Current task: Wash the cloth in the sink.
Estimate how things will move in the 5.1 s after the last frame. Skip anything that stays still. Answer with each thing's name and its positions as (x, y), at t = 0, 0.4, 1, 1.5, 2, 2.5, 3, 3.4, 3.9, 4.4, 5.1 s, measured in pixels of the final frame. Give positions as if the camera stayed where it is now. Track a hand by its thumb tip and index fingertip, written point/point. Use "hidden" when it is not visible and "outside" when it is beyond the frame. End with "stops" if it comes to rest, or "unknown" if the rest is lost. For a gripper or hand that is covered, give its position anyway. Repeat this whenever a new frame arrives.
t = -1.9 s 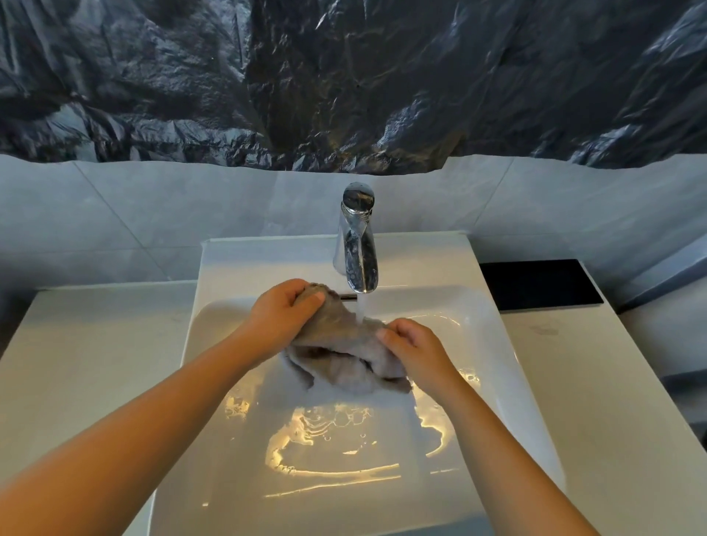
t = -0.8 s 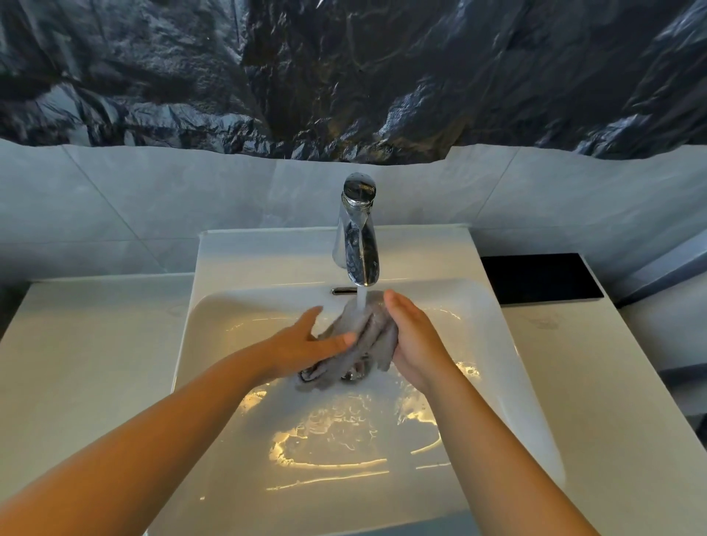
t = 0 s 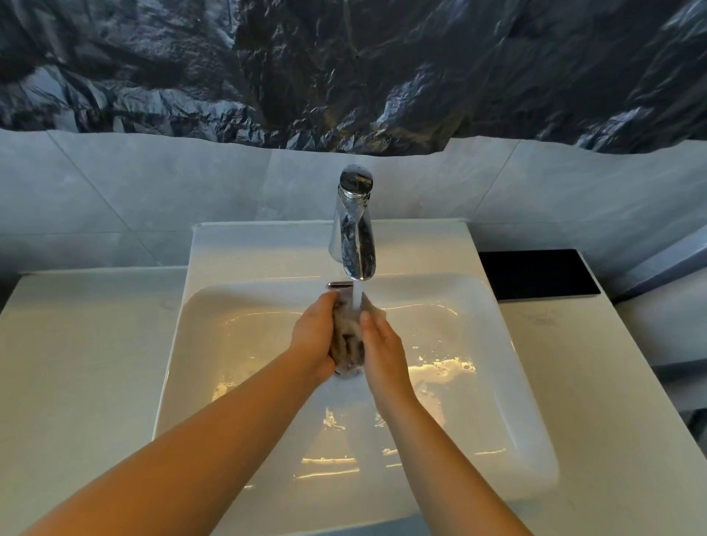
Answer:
grey cloth: (347, 337) (329, 328) (313, 331) (347, 318) (341, 327) (355, 328) (355, 338) (351, 332) (304, 335) (273, 365) (298, 413)
chrome faucet handle: (356, 179) (356, 179) (354, 181) (357, 180) (357, 180) (357, 180) (357, 180) (357, 180) (353, 185) (347, 200) (347, 200)
left hand: (339, 295)/(356, 305) (320, 294)/(325, 299) (300, 287)/(312, 295) (330, 289)/(350, 291) (329, 271)/(338, 295) (349, 298)/(342, 291) (339, 298)/(338, 310) (332, 286)/(327, 319) (283, 284)/(293, 311) (259, 312)/(264, 348) (292, 395)/(284, 352)
right hand: (364, 310)/(350, 298) (386, 298)/(381, 286) (348, 222)/(362, 175) (377, 308)/(384, 290) (358, 289)/(350, 286) (383, 290)/(362, 304) (373, 308)/(359, 326) (387, 291)/(387, 287) (339, 236)/(346, 190) (300, 384)/(296, 348) (289, 293)/(284, 326)

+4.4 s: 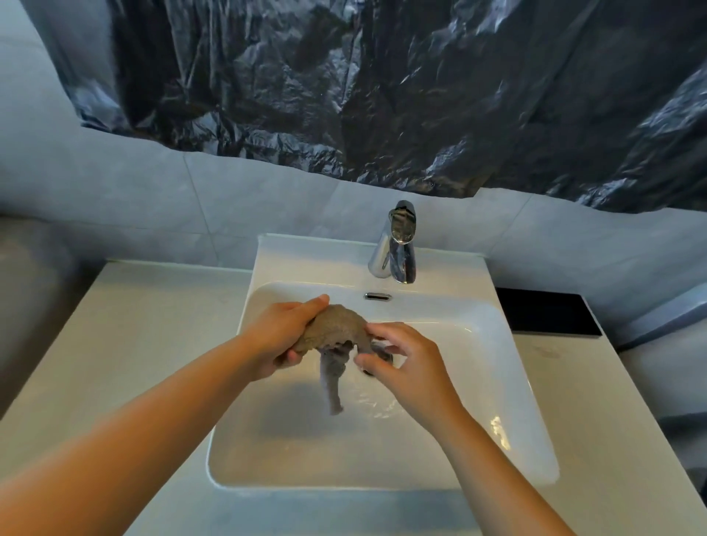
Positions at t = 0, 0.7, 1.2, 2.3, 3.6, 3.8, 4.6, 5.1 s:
grey cloth: (337, 337) (374, 352) (385, 327) (419, 307) (456, 321) (408, 342) (376, 351) (364, 355)
left hand: (330, 295)/(328, 325) (355, 356)/(347, 327) (370, 357)/(362, 348) (378, 348)/(379, 330) (384, 320)/(384, 323) (356, 303)/(356, 307) (359, 294)/(361, 294) (359, 304)/(367, 298)
right hand: (358, 353)/(357, 325) (376, 270)/(372, 290) (401, 252)/(405, 279) (448, 223)/(437, 247) (526, 238)/(522, 263) (517, 283)/(530, 314) (417, 323)/(407, 317) (385, 305)/(385, 314)

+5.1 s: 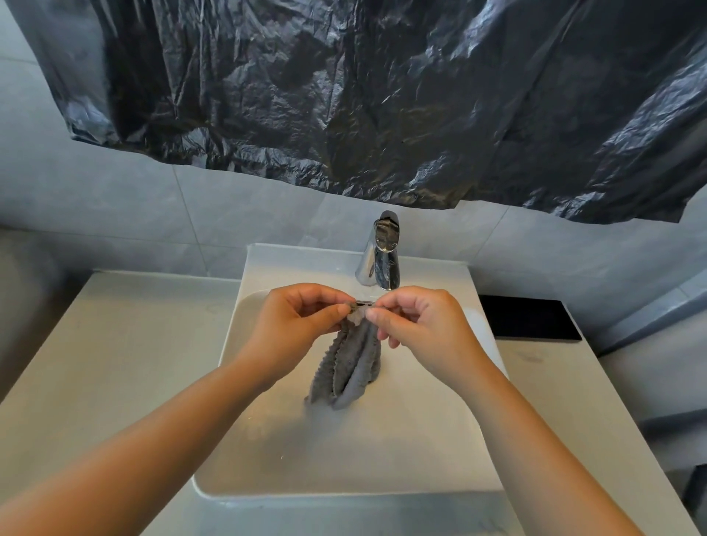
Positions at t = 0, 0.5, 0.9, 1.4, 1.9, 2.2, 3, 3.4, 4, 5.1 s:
grey cloth: (348, 359) (336, 354) (303, 331) (291, 321) (332, 294) (325, 290) (307, 309) (331, 325) (332, 334) (339, 372)
left hand: (344, 310)/(352, 304) (339, 311)/(340, 302) (316, 266)/(320, 261) (293, 254)/(296, 246) (253, 236)/(256, 237) (279, 219)/(280, 215) (284, 212)/(269, 215) (296, 293)/(293, 300) (303, 349)/(306, 314) (330, 395)/(330, 353)
right hand: (368, 311)/(368, 319) (359, 305)/(356, 311) (378, 332)/(378, 331) (324, 292)/(317, 287) (358, 252)/(361, 224) (381, 241)/(381, 215) (338, 294)/(311, 298) (343, 275)/(325, 284) (346, 341)/(357, 285) (358, 375)/(353, 337)

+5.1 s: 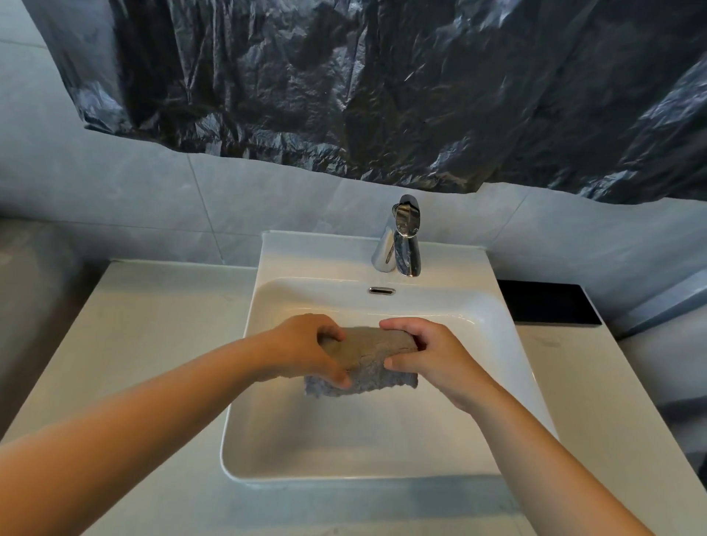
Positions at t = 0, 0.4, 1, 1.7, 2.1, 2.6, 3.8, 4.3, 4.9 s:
grey cloth: (362, 359) (373, 341) (375, 345) (385, 340) (375, 346) (386, 335) (373, 354) (384, 356) (375, 354)
left hand: (355, 382)/(352, 340) (363, 349)/(354, 341) (378, 372)/(363, 370) (377, 350)/(387, 368) (387, 375)/(368, 370) (391, 342)/(377, 353) (366, 361)/(362, 347) (389, 366)/(380, 388) (369, 362)/(365, 354)
right hand: (381, 362)/(375, 324) (394, 320)/(393, 314) (383, 302)/(378, 306) (418, 321)/(399, 304) (390, 307)/(378, 339) (405, 297)/(398, 288) (379, 341)/(370, 365) (403, 341)/(383, 320) (388, 326)/(385, 354)

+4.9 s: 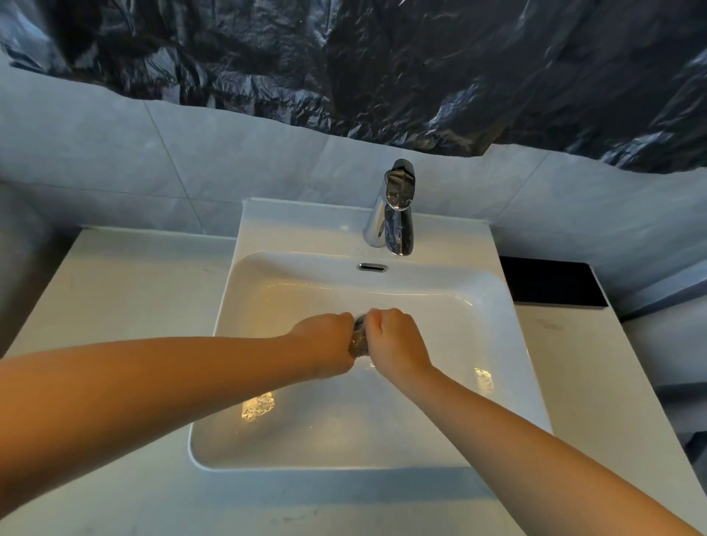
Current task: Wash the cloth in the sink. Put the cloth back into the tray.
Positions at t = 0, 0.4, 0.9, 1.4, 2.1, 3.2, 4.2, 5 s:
grey cloth: (359, 338) (376, 340) (381, 352) (377, 345) (389, 351) (422, 433) (671, 363) (599, 285)
left hand: (353, 346)/(349, 338) (361, 345)/(364, 332) (376, 393)/(371, 404) (372, 366)/(364, 364) (395, 374)/(385, 368) (391, 379)/(391, 414) (681, 352)/(643, 360) (577, 278)/(573, 292)
right hand: (375, 308)/(370, 338) (377, 324)/(373, 343) (402, 335)/(380, 319) (383, 307)/(384, 344) (397, 319)/(398, 353) (465, 441)/(450, 446) (699, 352)/outside (624, 285)/(625, 267)

